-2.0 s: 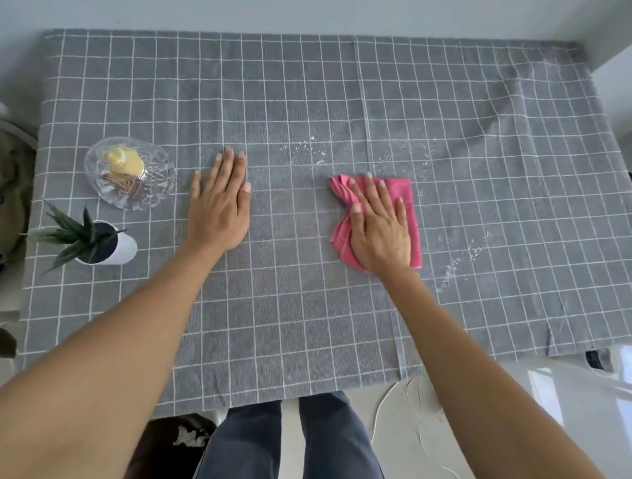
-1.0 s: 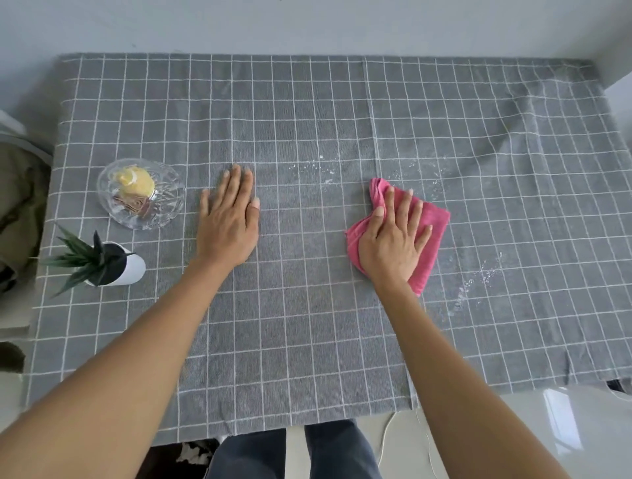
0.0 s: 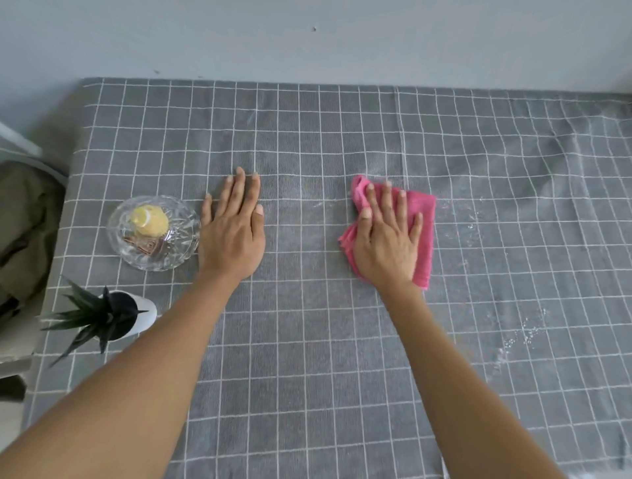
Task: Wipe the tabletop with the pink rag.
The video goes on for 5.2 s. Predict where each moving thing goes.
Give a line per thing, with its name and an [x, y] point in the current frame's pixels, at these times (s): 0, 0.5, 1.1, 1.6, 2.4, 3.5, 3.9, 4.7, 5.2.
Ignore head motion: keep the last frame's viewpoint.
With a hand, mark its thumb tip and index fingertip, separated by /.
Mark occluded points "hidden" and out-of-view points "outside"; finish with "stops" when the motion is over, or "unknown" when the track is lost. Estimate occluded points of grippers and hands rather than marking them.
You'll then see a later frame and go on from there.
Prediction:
pink rag: [389, 233] [404, 233] [358, 234] [351, 240] [354, 235] [401, 252] [365, 241] [373, 215] [396, 246]
right hand: [368, 208]/[375, 180] [384, 208]/[390, 181] [332, 214]/[330, 186] [324, 218]/[329, 189] [323, 214]/[325, 186] [378, 229]/[378, 200] [338, 218]/[340, 189] [345, 192]/[348, 167] [375, 225]/[382, 195]

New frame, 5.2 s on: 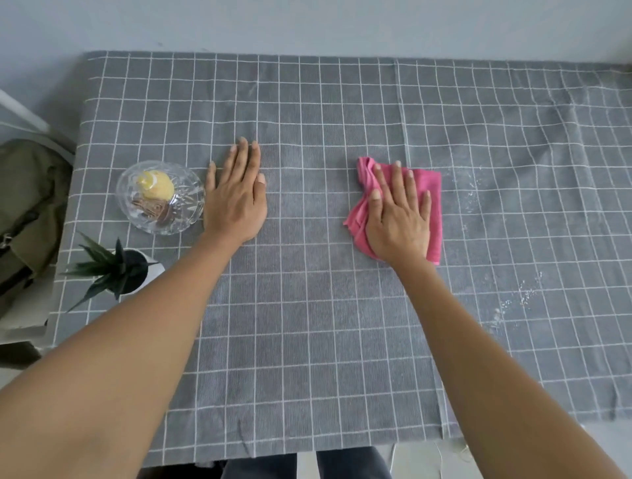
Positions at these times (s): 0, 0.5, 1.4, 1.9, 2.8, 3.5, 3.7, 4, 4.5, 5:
pink rag: [396, 212] [320, 260] [329, 280] [384, 278] [463, 294] [551, 309] [484, 341] [512, 335] [534, 341] [552, 326]
left hand: [257, 175]/[251, 142] [234, 257]/[228, 221] [219, 280]/[213, 242] [216, 282]/[210, 242] [386, 279]/[369, 241] [391, 312]/[376, 272] [387, 319]/[372, 278] [384, 320]/[372, 280] stops
right hand: [376, 191]/[382, 163] [288, 248]/[287, 214] [297, 261]/[301, 226] [360, 260]/[362, 226] [440, 279]/[433, 244] [528, 288]/[526, 255] [457, 332]/[446, 291] [486, 319]/[477, 284] [508, 321]/[501, 283] [526, 307]/[517, 272]

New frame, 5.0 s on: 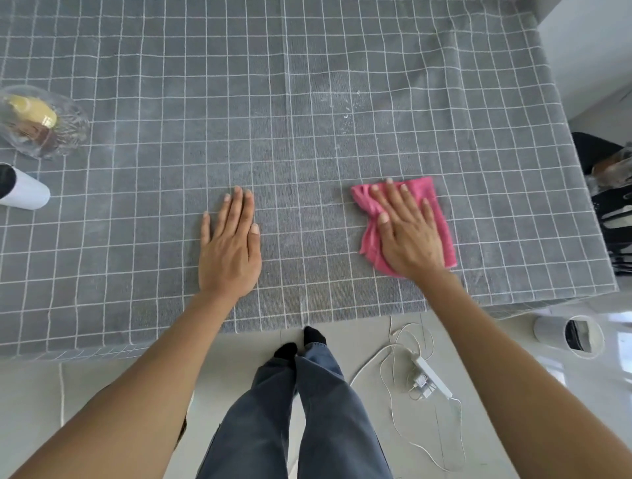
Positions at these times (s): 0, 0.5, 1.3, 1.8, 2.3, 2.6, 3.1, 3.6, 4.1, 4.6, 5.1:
pink rag: [406, 227] [351, 261] [377, 262] [374, 253] [316, 265] [383, 243] [341, 234] [415, 215] [322, 237] [424, 217] [418, 207]
left hand: [250, 225]/[244, 193] [251, 226]/[244, 193] [250, 225]/[244, 191] [239, 229]/[237, 195] [239, 228]/[236, 195] [238, 229]/[237, 196] [239, 230]/[237, 197] [237, 229]/[235, 196] [240, 230]/[237, 196] [239, 230]/[235, 196] [254, 188]/[246, 158]
right hand: [382, 211]/[379, 182] [324, 252]/[322, 219] [352, 242]/[354, 211] [351, 235]/[352, 207] [289, 255]/[285, 225] [365, 222]/[370, 192] [315, 217]/[316, 189] [397, 193]/[402, 167] [293, 228]/[289, 198] [402, 196]/[408, 170] [399, 183]/[405, 159]

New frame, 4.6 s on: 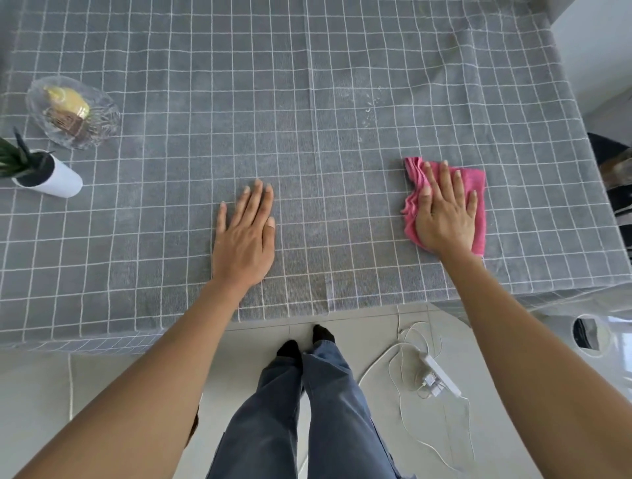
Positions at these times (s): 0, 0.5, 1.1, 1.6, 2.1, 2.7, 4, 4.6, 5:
pink rag: [445, 207] [440, 198] [324, 133] [419, 116] [393, 114] [410, 111] [350, 129] [430, 126] [368, 132]
left hand: [267, 219]/[263, 186] [281, 178]/[273, 150] [254, 94]/[245, 68] [255, 95]/[245, 68] [279, 105]/[268, 78] [275, 102]/[269, 76] stops
right hand: [425, 187]/[429, 163] [421, 175]/[427, 152] [298, 118]/[295, 94] [398, 98]/[405, 74] [372, 91]/[375, 70] [391, 93]/[394, 70] [323, 115]/[322, 93] [413, 105]/[418, 85] [342, 117]/[339, 96]

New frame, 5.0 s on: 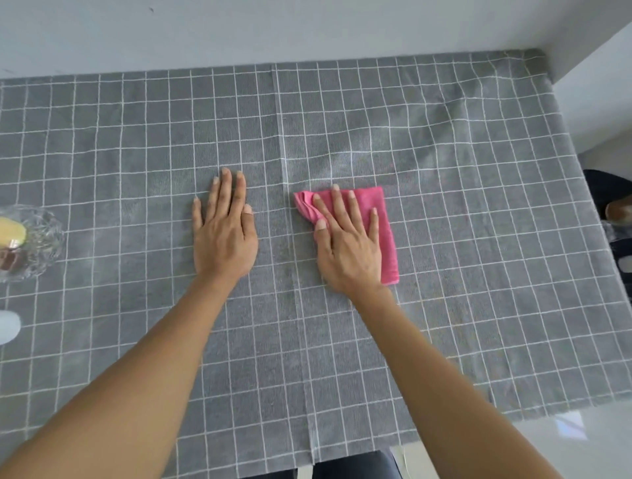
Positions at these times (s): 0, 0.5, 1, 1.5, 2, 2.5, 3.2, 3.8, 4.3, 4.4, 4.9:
pink rag: [351, 235] [410, 225] [398, 250] [363, 276] [415, 246] [343, 238] [320, 217] [379, 201] [392, 201] [424, 200] [357, 228]
left hand: [242, 207]/[233, 174] [241, 207]/[233, 173] [241, 206]/[234, 174] [243, 207]/[233, 173] [242, 207]/[233, 175] [241, 207]/[233, 174] [242, 206]/[233, 174] [241, 207]/[232, 173] [241, 206]/[233, 174] [240, 206]/[232, 174] [213, 223]/[202, 192]
right hand: [320, 221]/[317, 193] [390, 202]/[395, 175] [376, 230]/[379, 199] [333, 263]/[328, 231] [397, 221]/[405, 194] [317, 223]/[313, 193] [287, 205]/[286, 177] [354, 177]/[362, 152] [370, 181]/[373, 154] [402, 178]/[407, 152] [328, 211]/[328, 182]

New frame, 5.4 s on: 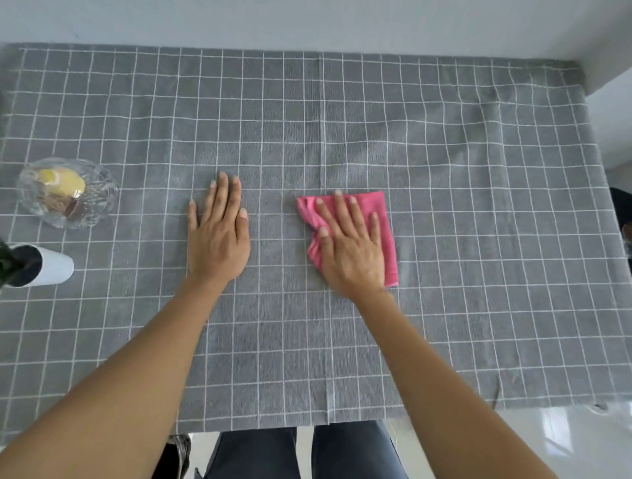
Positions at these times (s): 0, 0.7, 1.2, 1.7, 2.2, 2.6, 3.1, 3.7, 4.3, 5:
pink rag: [351, 239] [328, 278] [377, 265] [390, 268] [387, 280] [391, 284] [393, 272] [432, 271] [627, 260] [539, 335]
left hand: [238, 211]/[230, 179] [239, 210]/[230, 179] [239, 211]/[230, 179] [254, 224]/[239, 193] [320, 314]/[309, 270] [364, 320]/[348, 274] [399, 313]/[373, 264] [391, 283]/[404, 236] [567, 259]/[597, 209] [528, 397]/[503, 346]
right hand: [324, 228]/[322, 197] [297, 263]/[299, 229] [354, 247]/[359, 216] [344, 265]/[370, 222] [374, 321]/[392, 276] [424, 335]/[424, 283] [440, 305]/[428, 264] [478, 286]/[469, 247] outside [593, 386]/[584, 336]

